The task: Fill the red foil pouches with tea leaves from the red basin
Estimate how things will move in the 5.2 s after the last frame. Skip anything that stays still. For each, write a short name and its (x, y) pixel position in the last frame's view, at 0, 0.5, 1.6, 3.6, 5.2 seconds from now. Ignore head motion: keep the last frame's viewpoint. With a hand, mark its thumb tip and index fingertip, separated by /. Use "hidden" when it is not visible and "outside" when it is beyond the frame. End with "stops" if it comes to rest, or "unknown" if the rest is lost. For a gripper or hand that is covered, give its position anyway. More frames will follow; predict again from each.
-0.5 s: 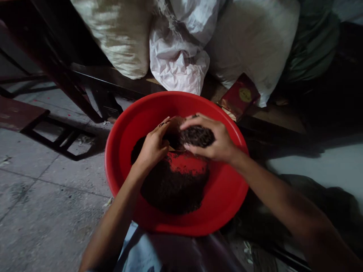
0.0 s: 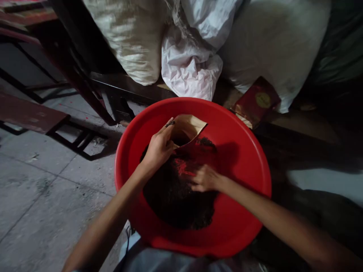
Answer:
red foil pouch: (185, 134) (182, 137) (184, 137) (186, 137) (177, 139)

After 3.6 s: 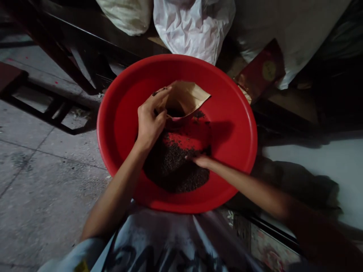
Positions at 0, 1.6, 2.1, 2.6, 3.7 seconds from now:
red foil pouch: (184, 106) (174, 108) stops
dark loose tea leaves: hidden (174, 166) (172, 164) (175, 168) (200, 81)

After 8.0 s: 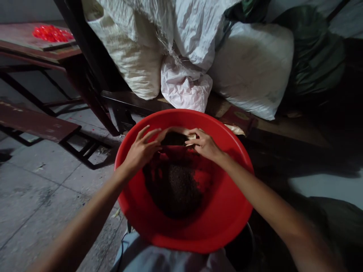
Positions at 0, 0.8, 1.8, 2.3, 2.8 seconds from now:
red foil pouch: (175, 145) (184, 155) (182, 174) (176, 172) (181, 167)
left hand: (161, 148)/(162, 147) (168, 151)/(168, 155) (171, 168)/(174, 169) (170, 169)/(174, 171) (165, 168)/(172, 169)
right hand: (193, 144)/(184, 145) (205, 157)/(198, 150) (190, 171)/(194, 167) (181, 168)/(183, 173) (187, 166)/(190, 171)

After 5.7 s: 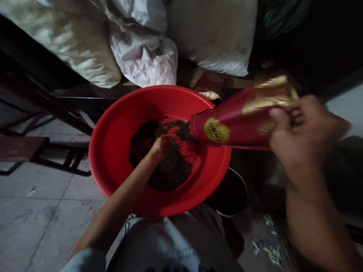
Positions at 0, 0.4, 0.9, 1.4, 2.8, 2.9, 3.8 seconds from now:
red foil pouch: (241, 117) (191, 90) (173, 112) (116, 135) (111, 124) (111, 125) (109, 135)
left hand: (165, 135)/(170, 137) (142, 151)/(147, 149) (130, 142)/(131, 124) (109, 137)/(110, 132) (108, 112)/(112, 114) (107, 115)/(109, 113) (138, 150)/(143, 146)
right hand: (271, 112)/(274, 111) (208, 70)/(220, 64) (187, 96)/(202, 94) (175, 124)/(178, 117) (120, 109)/(118, 107) (117, 118)/(124, 124) (186, 130)/(187, 128)

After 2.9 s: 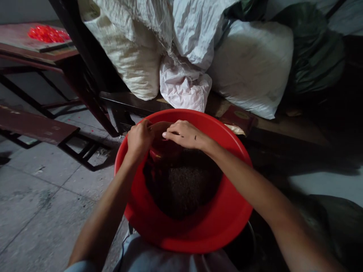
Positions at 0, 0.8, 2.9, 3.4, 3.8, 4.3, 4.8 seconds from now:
red foil pouch: (164, 144) (165, 154) (165, 154) (165, 154) (165, 154) (165, 154) (162, 148)
dark loose tea leaves: (183, 185) (192, 180) (152, 112) (173, 130) (172, 132) (168, 134) (181, 182)
left hand: (152, 127)/(153, 126) (170, 167)/(173, 164) (140, 96)/(145, 100) (165, 115)/(168, 120) (163, 117)/(164, 123) (160, 128)/(163, 123) (161, 141)/(164, 140)
right hand: (163, 135)/(166, 140) (209, 155)/(208, 153) unknown

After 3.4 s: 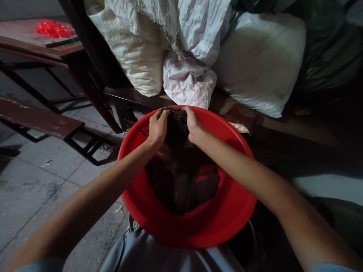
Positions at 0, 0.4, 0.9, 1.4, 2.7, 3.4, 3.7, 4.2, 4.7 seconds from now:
red foil pouch: (167, 151) (167, 151) (167, 151) (163, 143) (191, 124) (192, 136) (192, 119) (193, 113) (193, 113)
dark loose tea leaves: (176, 126) (174, 128) (171, 130) (183, 178) (183, 178) (183, 178) (183, 178) (183, 178) (183, 171)
left hand: (168, 110)/(170, 115) (165, 113)/(167, 119) (162, 124)/(165, 118) (163, 136)/(166, 135) (172, 101)/(178, 97) (175, 126)/(178, 127) (180, 103)/(180, 108) (159, 129)/(157, 126) (168, 160)/(161, 155)

